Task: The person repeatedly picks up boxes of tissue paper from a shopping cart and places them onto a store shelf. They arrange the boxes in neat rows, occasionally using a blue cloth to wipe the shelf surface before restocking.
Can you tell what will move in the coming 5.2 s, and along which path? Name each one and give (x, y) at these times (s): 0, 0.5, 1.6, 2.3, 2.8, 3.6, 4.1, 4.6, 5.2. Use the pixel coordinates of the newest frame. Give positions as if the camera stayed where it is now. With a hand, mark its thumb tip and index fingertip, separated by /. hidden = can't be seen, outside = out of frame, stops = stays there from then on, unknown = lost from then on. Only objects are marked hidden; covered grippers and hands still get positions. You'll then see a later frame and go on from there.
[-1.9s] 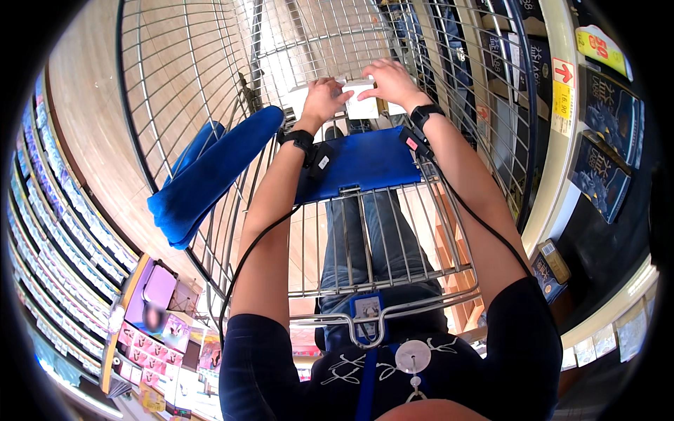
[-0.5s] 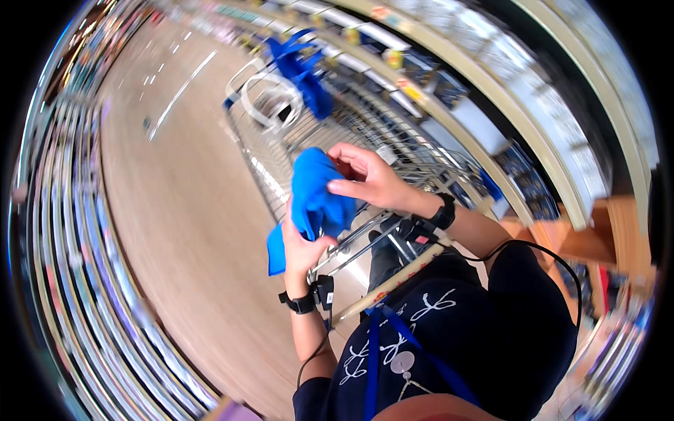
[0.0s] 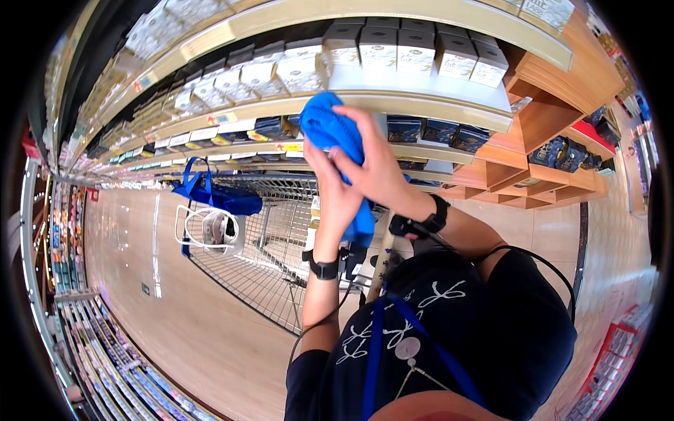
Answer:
blue cloth: (337, 142) (364, 130) (509, 135) (494, 128) (359, 161) (265, 321) (282, 306) stops
left hand: (357, 164)/(313, 134) (375, 135)/(351, 109) (420, 80)/(387, 54) (412, 88)/(389, 68) (384, 168)/(352, 149) (259, 338)/(242, 339) (298, 259)/(296, 259) (326, 259)/(325, 271) (301, 255)/(309, 251)
right hand: (337, 153)/(339, 109) (352, 97)/(350, 81) (519, 101)/(513, 84) (505, 111)/(502, 93) (385, 155)/(363, 120) (269, 319)/(244, 312) (310, 230)/(316, 229) (331, 238)/(322, 216) (303, 227)/(313, 232)

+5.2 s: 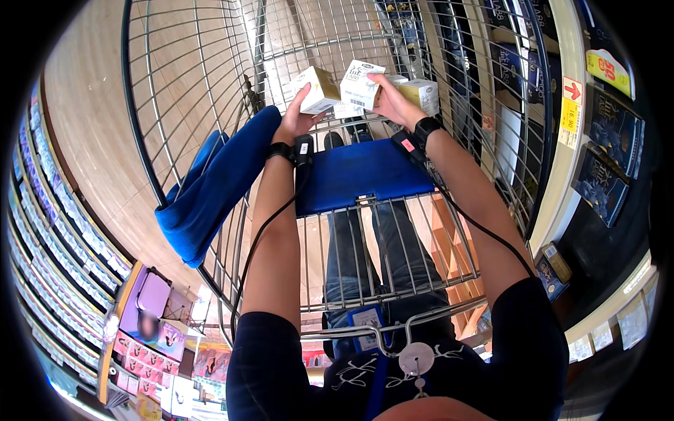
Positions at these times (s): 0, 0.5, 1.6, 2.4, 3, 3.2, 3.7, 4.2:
white and gold tissue box: (360, 84) (375, 76) (531, 388) (569, 381) (616, 329) stops
white and gold tissue box: hidden hidden (524, 376) (563, 320) (563, 290) (563, 295) (573, 346) (569, 341)
white and gold tissue box: (315, 91) (329, 82) (450, 414) (531, 352) (529, 321) (527, 326) (533, 360) outside
left hand: (309, 85)/(320, 86) (310, 74)/(332, 79) outside/(494, 361) (519, 401)/(561, 301) (514, 368)/(539, 277) (516, 373)/(537, 279) (514, 400)/(548, 316) outside/(563, 388)
right hand: (370, 73)/(357, 81) (384, 58)/(363, 67) (558, 395)/(559, 363) (570, 391)/(586, 362) (605, 329)/(615, 332) (606, 327)/(617, 331) (554, 366)/(590, 355) (571, 364)/(579, 332)

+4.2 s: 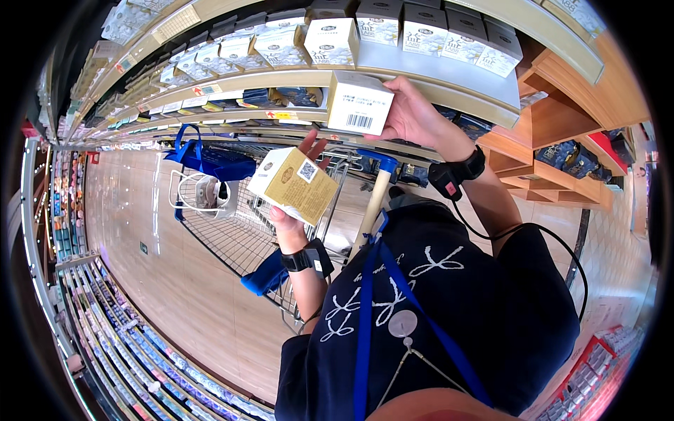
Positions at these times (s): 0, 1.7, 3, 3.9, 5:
white and gold tissue box: (359, 103) (372, 42) stops
white and gold tissue box: (294, 185) (334, 134) (426, 50) (420, 51) (420, 51)
left hand: (270, 211)/(298, 139) (303, 153)/(309, 128) (314, 147)/(321, 130) (283, 172)/(286, 160) (320, 185)/(326, 192)
right hand: (385, 79)/(357, 91) (341, 134)/(329, 96) (423, 67)/(449, 39) (320, 139)/(313, 141) (328, 184)/(320, 164)

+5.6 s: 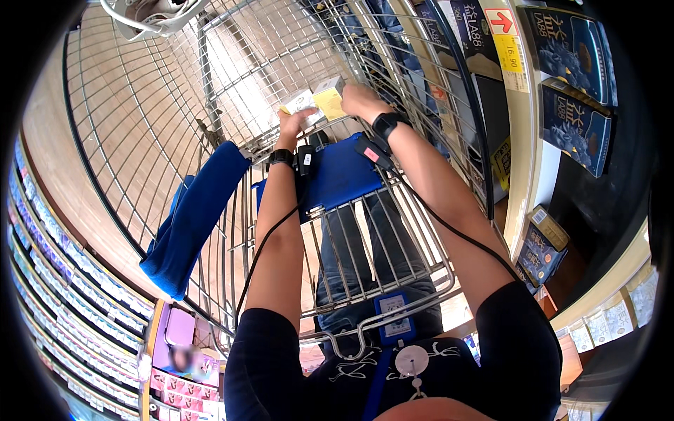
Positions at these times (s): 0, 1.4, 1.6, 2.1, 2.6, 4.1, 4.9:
white and gold tissue box: (300, 108) (472, 392) (500, 399) (510, 367) (515, 362) (575, 341) (575, 343)
white and gold tissue box: (331, 98) (545, 329) (525, 352) (514, 355) (512, 350) (563, 333) (562, 352)
left hand: (312, 110)/(308, 105) (485, 399)/(518, 340) (501, 405)/(543, 367) (531, 378)/(523, 344) (536, 372)/(519, 343) (569, 333)/(579, 341) (559, 360)/(569, 353)
right hand: (344, 103)/(345, 93) (552, 360)/(569, 301) (520, 380)/(562, 326) (527, 369)/(523, 346) (531, 359)/(515, 347) (548, 339)/(563, 343) (550, 351)/(552, 354)

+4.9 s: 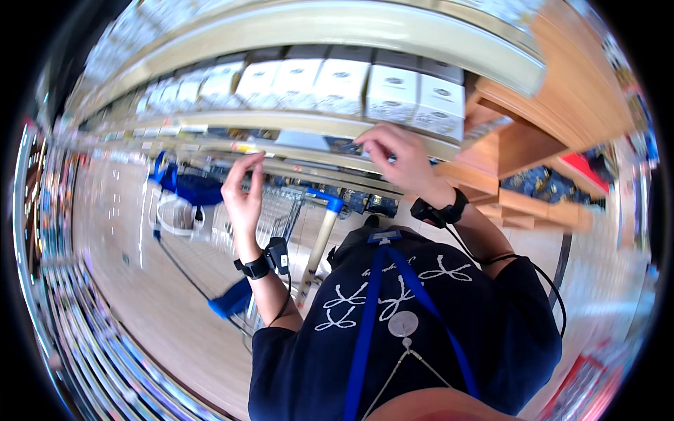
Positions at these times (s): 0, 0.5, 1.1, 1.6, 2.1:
metal shopping cart: (237, 242) (239, 250) (263, 261) (290, 317) (295, 369)
left hand: (259, 167)/(260, 156) (270, 324)/(282, 329) (300, 341)/(311, 343) (342, 391)/(351, 390) outside
right hand: (370, 145)/(363, 143) (307, 238)/(328, 225) (337, 231)/(350, 222) (375, 302)/(388, 290) (354, 385)/(365, 369)

